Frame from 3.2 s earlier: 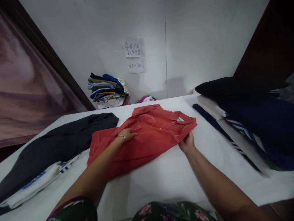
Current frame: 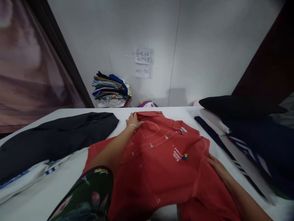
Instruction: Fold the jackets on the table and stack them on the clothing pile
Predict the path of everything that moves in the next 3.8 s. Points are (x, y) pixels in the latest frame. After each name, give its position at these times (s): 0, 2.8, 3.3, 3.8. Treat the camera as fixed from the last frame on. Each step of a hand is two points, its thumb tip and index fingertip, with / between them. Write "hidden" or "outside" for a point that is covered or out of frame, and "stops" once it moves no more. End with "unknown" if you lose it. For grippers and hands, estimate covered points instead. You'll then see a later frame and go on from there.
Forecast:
red jacket: (154, 163) hidden hidden (163, 162)

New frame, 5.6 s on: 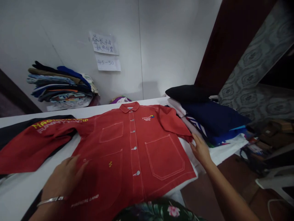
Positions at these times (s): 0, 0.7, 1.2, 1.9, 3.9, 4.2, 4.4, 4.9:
red jacket: (131, 150) (130, 151) (128, 152) (126, 156) (121, 161) (118, 160) (119, 158) (118, 156)
left hand: (87, 162)/(85, 160) (129, 161)/(130, 155) (147, 151)/(150, 151) (160, 156)/(154, 149) unknown
right hand: (191, 143)/(192, 134) (183, 125)/(180, 122) (170, 148)/(169, 141) (165, 149)/(162, 138) (144, 162)/(144, 150) (149, 144)/(146, 139) (149, 139)/(147, 136) (154, 149)/(149, 139)

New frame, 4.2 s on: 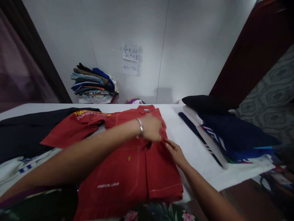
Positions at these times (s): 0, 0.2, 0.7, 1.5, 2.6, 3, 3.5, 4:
red jacket: (137, 153) (137, 152) (136, 151) (137, 152) (134, 152) (131, 153) (127, 159) (134, 155)
right hand: (166, 144)/(163, 140) (165, 140)/(163, 137) (168, 151)/(164, 141) (153, 142)/(155, 135) (151, 146)/(152, 139) (148, 142)/(149, 136) (123, 110)/(123, 108) (144, 76)/(144, 76)

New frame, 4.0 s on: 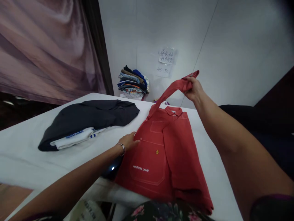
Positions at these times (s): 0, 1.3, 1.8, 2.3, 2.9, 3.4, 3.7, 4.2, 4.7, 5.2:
red jacket: (164, 149) (176, 151) (176, 149) (176, 149) (173, 146) (175, 146) (174, 145) (174, 147) (174, 150) (174, 151)
left hand: (138, 141)/(135, 135) (172, 138)/(169, 131) (161, 128)/(160, 127) (167, 138)/(165, 134) (163, 146)/(161, 139) (161, 148)/(159, 144) (161, 148)/(158, 141) (161, 147)/(158, 137) stops
right hand: (185, 79)/(186, 79) (213, 96)/(212, 94) (165, 167)/(159, 164) (166, 130)/(161, 126) (165, 124)/(168, 122) (162, 121)/(163, 117) (158, 125)/(160, 121) (168, 129)/(170, 123) (171, 137)/(172, 132) (180, 162)/(178, 152)

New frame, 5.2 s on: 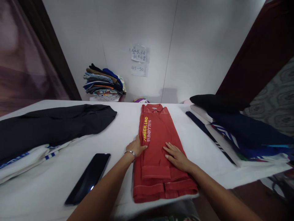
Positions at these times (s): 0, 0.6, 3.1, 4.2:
red jacket: (159, 146) (160, 146) (148, 145) (147, 141)
left hand: (146, 146)/(140, 138) (147, 144)/(139, 136) (128, 129)/(132, 123) (144, 143)/(142, 134)
right hand: (166, 156)/(163, 147) (179, 149)/(180, 141) (205, 147)/(202, 145) (203, 138)/(203, 131)

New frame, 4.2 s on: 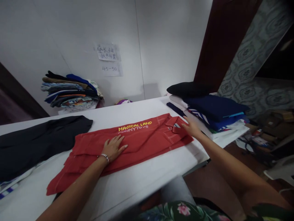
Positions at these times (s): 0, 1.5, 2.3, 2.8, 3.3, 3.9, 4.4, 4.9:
red jacket: (129, 142) (142, 142) (144, 142) (128, 144) (128, 144) (135, 143) (149, 141) (150, 141)
left hand: (126, 145)/(124, 137) (127, 147)/(125, 138) (107, 140)/(98, 139) (107, 139)/(98, 137) (107, 139)/(100, 135) (107, 139)/(98, 138) (92, 142)/(80, 146) unknown
right hand: (181, 125)/(180, 118) (146, 130)/(145, 125) (147, 130)/(147, 126) (153, 129)/(153, 124) (160, 124)/(162, 120) (141, 132)/(141, 125) (135, 144)/(135, 135) (135, 144)/(135, 135)

